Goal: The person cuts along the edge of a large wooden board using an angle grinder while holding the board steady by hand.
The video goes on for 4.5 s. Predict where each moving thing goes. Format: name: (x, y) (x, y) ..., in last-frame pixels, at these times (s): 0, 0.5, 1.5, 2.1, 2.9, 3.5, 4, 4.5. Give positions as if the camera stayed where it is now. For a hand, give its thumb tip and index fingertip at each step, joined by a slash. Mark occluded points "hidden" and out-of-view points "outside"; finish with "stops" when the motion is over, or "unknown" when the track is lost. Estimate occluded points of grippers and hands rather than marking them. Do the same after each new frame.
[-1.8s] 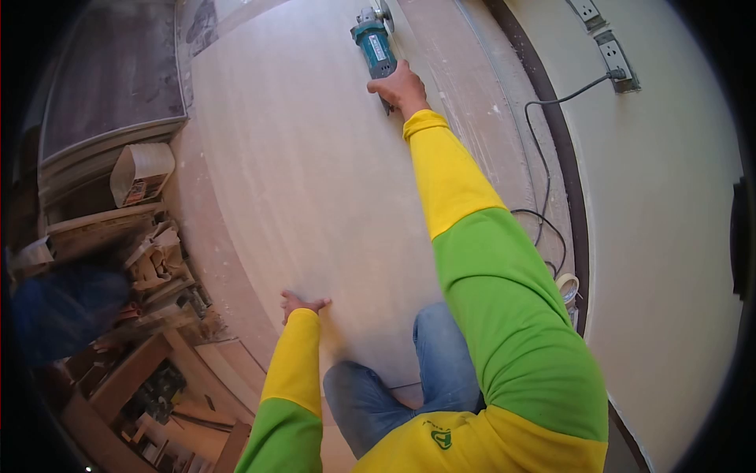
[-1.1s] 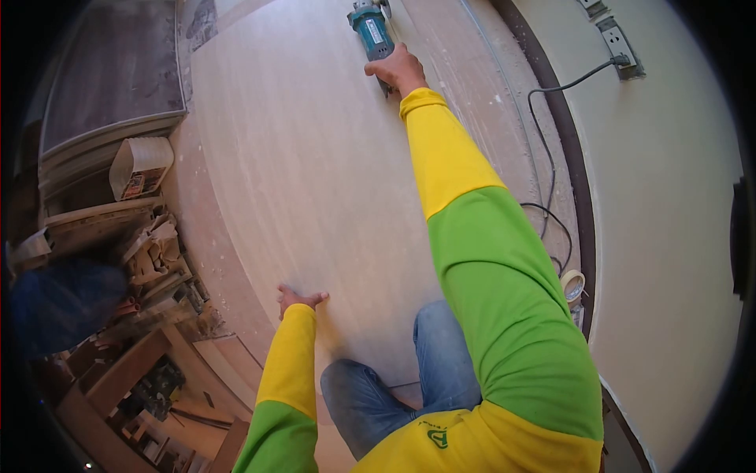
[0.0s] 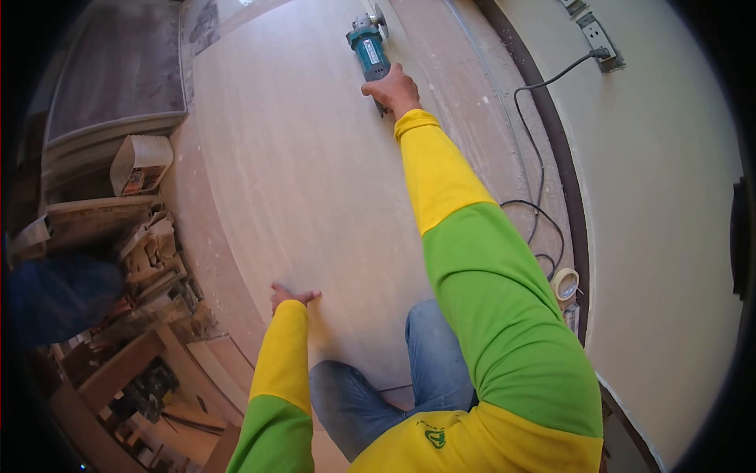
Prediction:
teal angle grinder: (371, 53) (366, 39) (375, 66) (367, 43) (373, 66) (374, 61) (366, 43) (378, 76)
right hand: (365, 90)/(393, 70) (361, 68)/(386, 54) (373, 100)/(398, 82) (362, 75)/(389, 58) (371, 103)/(398, 84) (370, 95)/(395, 79) (359, 75)/(387, 61) (375, 114)/(402, 94)

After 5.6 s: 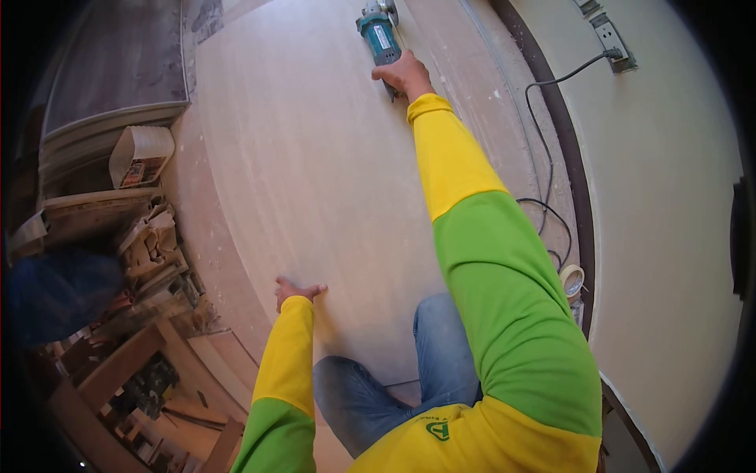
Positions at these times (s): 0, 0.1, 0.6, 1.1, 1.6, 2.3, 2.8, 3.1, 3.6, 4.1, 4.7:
teal angle grinder: (380, 40) (381, 46) (397, 85) (384, 51) (386, 56) (399, 88) (384, 49) (389, 62) (404, 100) (397, 80) (394, 73)
left hand: (324, 288)/(274, 279) (323, 289)/(273, 278) (323, 289)/(273, 278) (323, 289)/(273, 278) (323, 289)/(273, 279) (322, 288)/(273, 278) (323, 288)/(272, 278) (323, 289)/(273, 278) (336, 332)/(288, 332) (341, 336)/(294, 336) (342, 337)/(295, 337)
right hand: (374, 72)/(400, 59) (378, 80)/(404, 63) (393, 123)/(421, 102) (379, 87)/(406, 70) (382, 93)/(409, 74) (395, 130)/(423, 108) (378, 83)/(405, 69) (384, 99)/(412, 81) (400, 141)/(425, 121) (391, 118)/(419, 100) (389, 112)/(416, 92)

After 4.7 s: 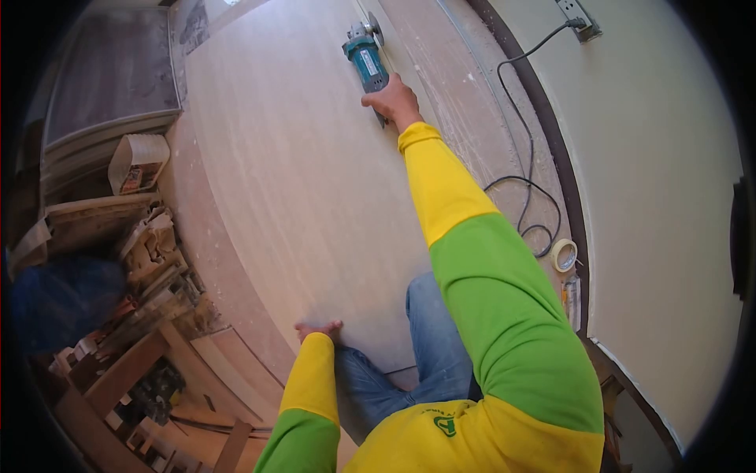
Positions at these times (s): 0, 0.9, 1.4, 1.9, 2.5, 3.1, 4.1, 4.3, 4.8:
teal angle grinder: (367, 65) (380, 91) (365, 58) (379, 93) (379, 90) (369, 67) (392, 117) (392, 116) (379, 83)
right hand: (365, 100)/(391, 80) (378, 130)/(404, 108) (361, 94)/(389, 76) (379, 131)/(403, 109) (378, 130)/(403, 108) (365, 102)/(391, 84) (391, 158)/(416, 132) (391, 158)/(416, 133) (377, 121)/(401, 102)

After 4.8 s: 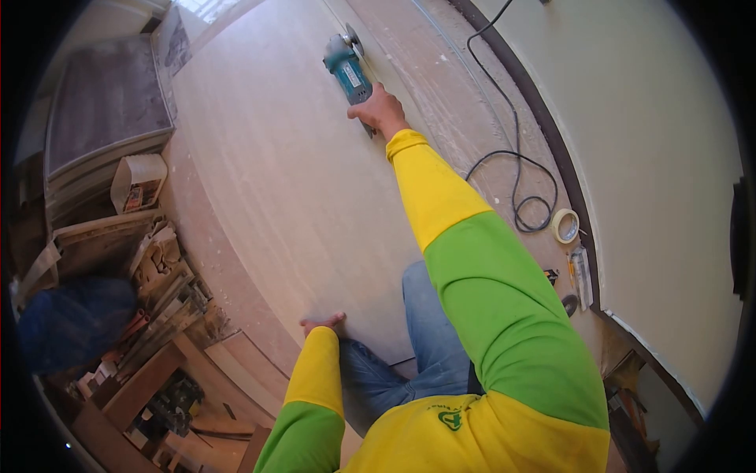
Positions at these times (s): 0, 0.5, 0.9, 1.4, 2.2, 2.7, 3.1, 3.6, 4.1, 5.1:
teal angle grinder: (350, 76) (346, 73) (364, 104) (366, 108) (348, 76) (370, 115) (368, 108) (353, 83) (368, 114) (355, 90)
right hand: (352, 111)/(375, 90) (347, 107)/(370, 85) (367, 144)/(390, 118) (369, 148)/(393, 121) (351, 112)/(373, 90) (374, 155)/(396, 126) (371, 149)/(393, 122) (355, 120)/(377, 97) (372, 154)/(394, 127) (359, 127)/(381, 103)

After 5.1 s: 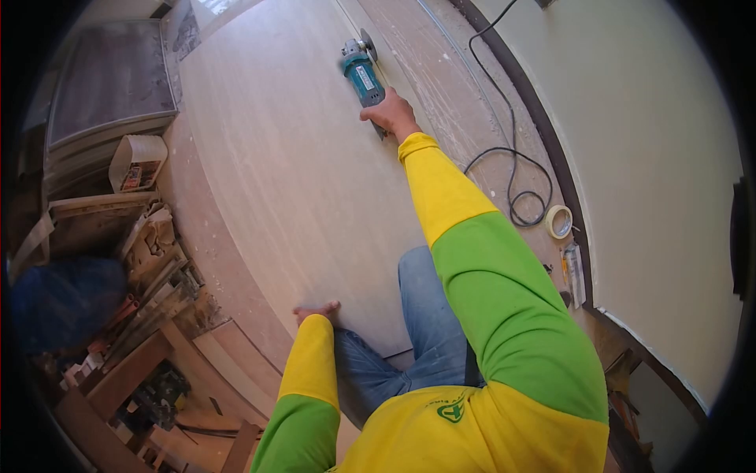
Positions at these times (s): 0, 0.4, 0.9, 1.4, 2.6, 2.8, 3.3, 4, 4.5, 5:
teal angle grinder: (363, 79) (381, 115) (378, 108) (367, 85) (373, 95) (371, 91) (390, 133) (378, 105) (384, 119) (393, 138)
left hand: (336, 306)/(290, 314) (337, 305)/(290, 313) (337, 305)/(290, 313) (336, 307)/(290, 315) (336, 305)/(293, 313) (337, 306)/(295, 313) (329, 316)/(283, 311) (375, 404)/(319, 406) stops
right hand: (364, 114)/(386, 94) (382, 155)/(404, 130) (380, 146)/(402, 124) (368, 123)/(390, 103) (375, 132)/(397, 111) (373, 129)/(395, 108) (393, 172)/(414, 147) (378, 144)/(400, 120) (385, 158)/(406, 134) (394, 179)/(417, 151)

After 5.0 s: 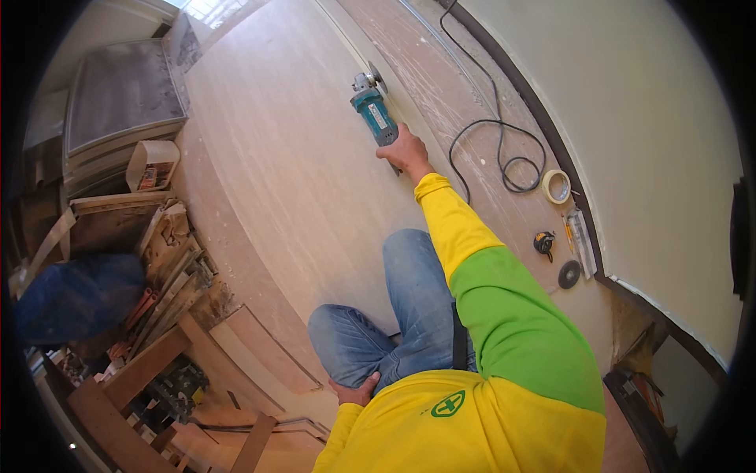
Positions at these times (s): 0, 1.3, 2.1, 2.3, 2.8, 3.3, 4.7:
teal angle grinder: (376, 116) (380, 121) (365, 94) (369, 104) (386, 132) (373, 111) (382, 125)
right hand: (380, 151)/(401, 126) (385, 157)/(404, 131) (369, 130)/(388, 109) (374, 139)/(393, 117) (392, 168)/(410, 142) (379, 146)/(397, 123) (387, 161)/(405, 136)

